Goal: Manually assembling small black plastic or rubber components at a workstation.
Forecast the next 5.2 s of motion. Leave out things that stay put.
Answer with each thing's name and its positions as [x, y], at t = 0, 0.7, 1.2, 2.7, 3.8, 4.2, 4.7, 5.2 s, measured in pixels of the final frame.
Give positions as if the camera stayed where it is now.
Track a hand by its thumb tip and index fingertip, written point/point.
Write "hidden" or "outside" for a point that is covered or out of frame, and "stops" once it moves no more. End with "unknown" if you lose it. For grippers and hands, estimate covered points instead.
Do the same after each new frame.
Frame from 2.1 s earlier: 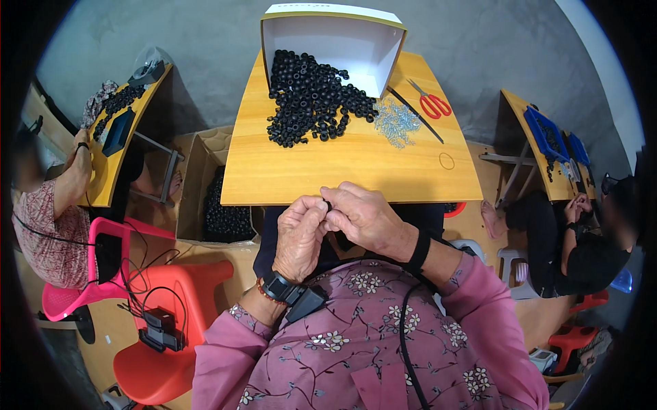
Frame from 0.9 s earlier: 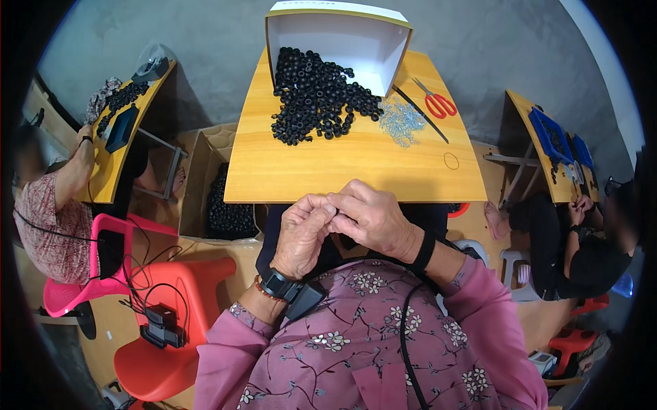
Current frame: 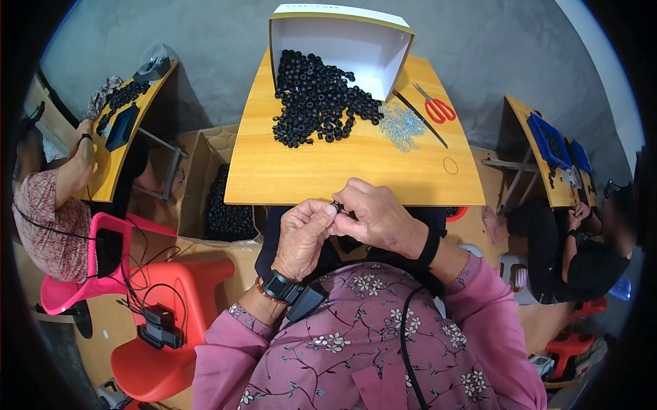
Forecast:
black round plastic cap: [337, 207] [345, 212] [337, 214] [336, 211] [334, 211] [327, 206] [313, 197] [310, 196]
left hand: [330, 208]/[334, 212] [338, 211]/[345, 213] [332, 213]/[338, 215] [324, 208]/[327, 212] [325, 205]/[332, 206] [315, 201]/[325, 196] [304, 195]/[311, 188] [302, 192]/[308, 188]
right hand: [340, 219]/[340, 202] [346, 223]/[348, 210] [341, 228]/[346, 218] [336, 224]/[337, 208] [343, 207]/[335, 202] [353, 177]/[345, 173] [341, 145]/[345, 144] [316, 140]/[317, 137]

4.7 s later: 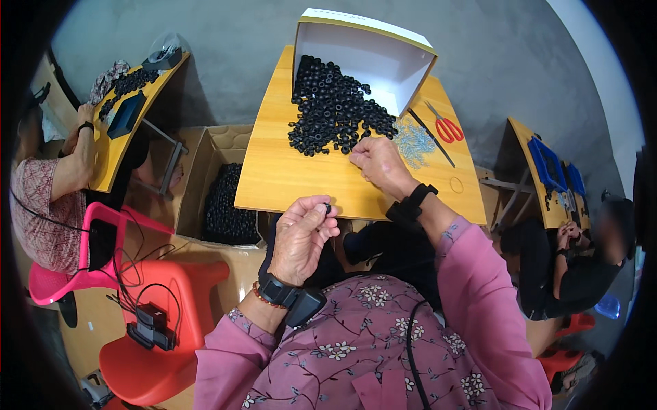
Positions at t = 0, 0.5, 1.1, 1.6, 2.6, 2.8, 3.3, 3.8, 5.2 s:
black round plastic cap: [327, 208] [325, 206] [335, 211] [341, 216] stops
small black ring insert: hidden hidden [342, 201] [351, 212] [355, 208] [352, 208] [350, 211] [348, 214] [347, 217]
left hand: [319, 205]/[326, 199] [317, 202]/[323, 198] [327, 208]/[331, 203] [332, 215]/[338, 208] [337, 215]/[342, 207] [340, 217]/[341, 207] [342, 218]/[343, 209] [344, 219]/[345, 209] [338, 216]/[342, 214]
right hand: [355, 157]/[358, 156] [331, 150]/[331, 147] [349, 206]/[349, 203] [360, 211]/[348, 204] [364, 210]/[356, 204] [361, 209]/[354, 204] [359, 210]/[351, 206] [359, 212]/[354, 211] [343, 235]/[345, 213]

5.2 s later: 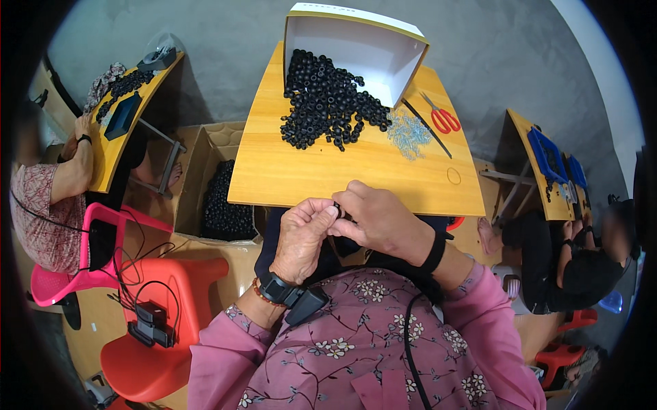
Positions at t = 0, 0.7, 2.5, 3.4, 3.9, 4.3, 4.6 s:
right hand: [336, 227]/[338, 206] [338, 227]/[348, 216] [341, 224]/[340, 204] [352, 201]/[339, 194] [352, 203]/[336, 198] [349, 208]/[334, 199] [348, 207]/[334, 198]

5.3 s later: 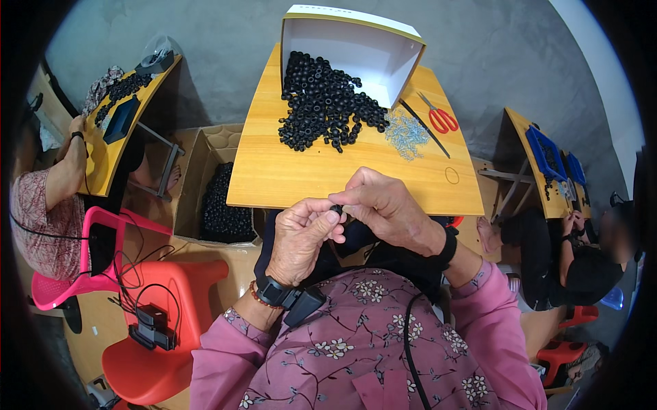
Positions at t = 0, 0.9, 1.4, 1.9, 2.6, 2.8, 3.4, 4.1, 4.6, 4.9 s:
right hand: [347, 207]/[334, 200] [340, 225]/[334, 193] [338, 222]/[336, 198] [338, 222]/[334, 200] [333, 228]/[328, 206] [333, 227]/[331, 207] [339, 225]/[349, 211] [335, 228]/[344, 214] [326, 223]/[336, 212] [330, 223]/[341, 212]

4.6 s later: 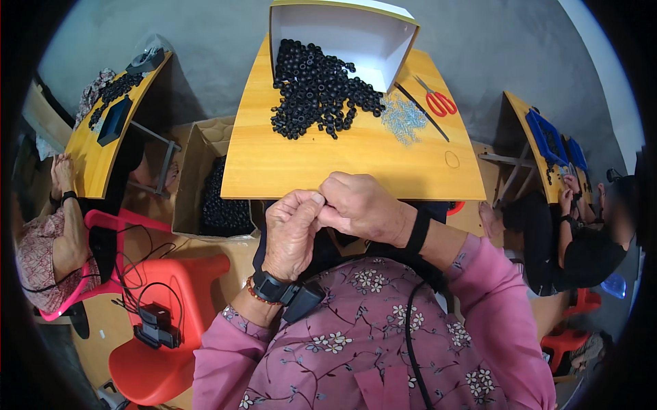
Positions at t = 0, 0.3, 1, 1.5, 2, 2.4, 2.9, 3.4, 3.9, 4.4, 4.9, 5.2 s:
black round plastic cap: [322, 198] [327, 200] [335, 205] [220, 172] hidden hidden hidden hidden hidden hidden hidden hidden
small black ring insert: hidden hidden [336, 205] [220, 171] hidden hidden hidden hidden hidden hidden hidden hidden
black round plastic cap: hidden hidden hidden hidden hidden hidden [348, 133] [352, 136] [337, 169] hidden hidden hidden
left hand: [314, 199]/[323, 200] [317, 198]/[326, 200] [329, 205]/[334, 208] [213, 175]/[224, 171] [202, 179]/[180, 178] [226, 178]/[203, 165] [239, 180]/[217, 163] [248, 181]/[228, 162] [303, 188]/[305, 174] [332, 195]/[332, 192] [327, 193]/[333, 202] [325, 193]/[334, 193]
right hand: [322, 213]/[333, 201] [327, 213]/[337, 202] [334, 221]/[343, 206] [357, 205]/[361, 191] [364, 134]/[361, 126] [348, 137]/[342, 131] [357, 135]/[351, 129] [359, 138]/[355, 133] [343, 174]/[342, 169] [377, 181]/[370, 176] [422, 140]/[423, 142] [431, 138]/[429, 141]

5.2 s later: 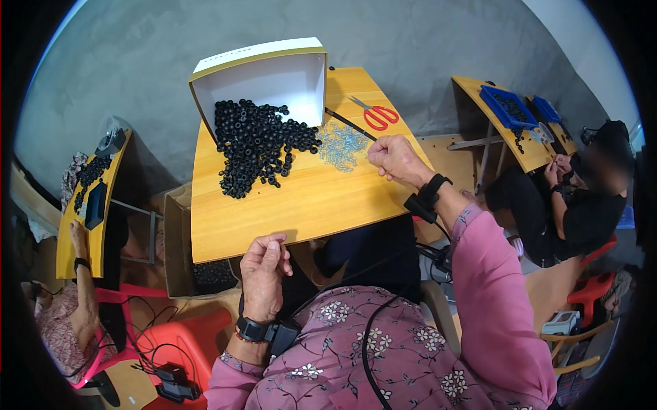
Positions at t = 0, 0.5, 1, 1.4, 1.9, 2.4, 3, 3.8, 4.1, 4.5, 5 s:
tiny silver metal spring: hidden hidden hidden [374, 164] hidden hidden hidden hidden hidden [293, 237] [292, 229]
right hand: [373, 156]/[373, 159] [370, 160]/[370, 162] [379, 141]/[378, 141] [388, 151]/[385, 151] [382, 148]/[380, 149] [392, 145]/[388, 145] [395, 150]/[389, 147] [383, 156]/[381, 157] [338, 190]/[334, 186] [298, 236]/[288, 231] [299, 230]/[290, 224]

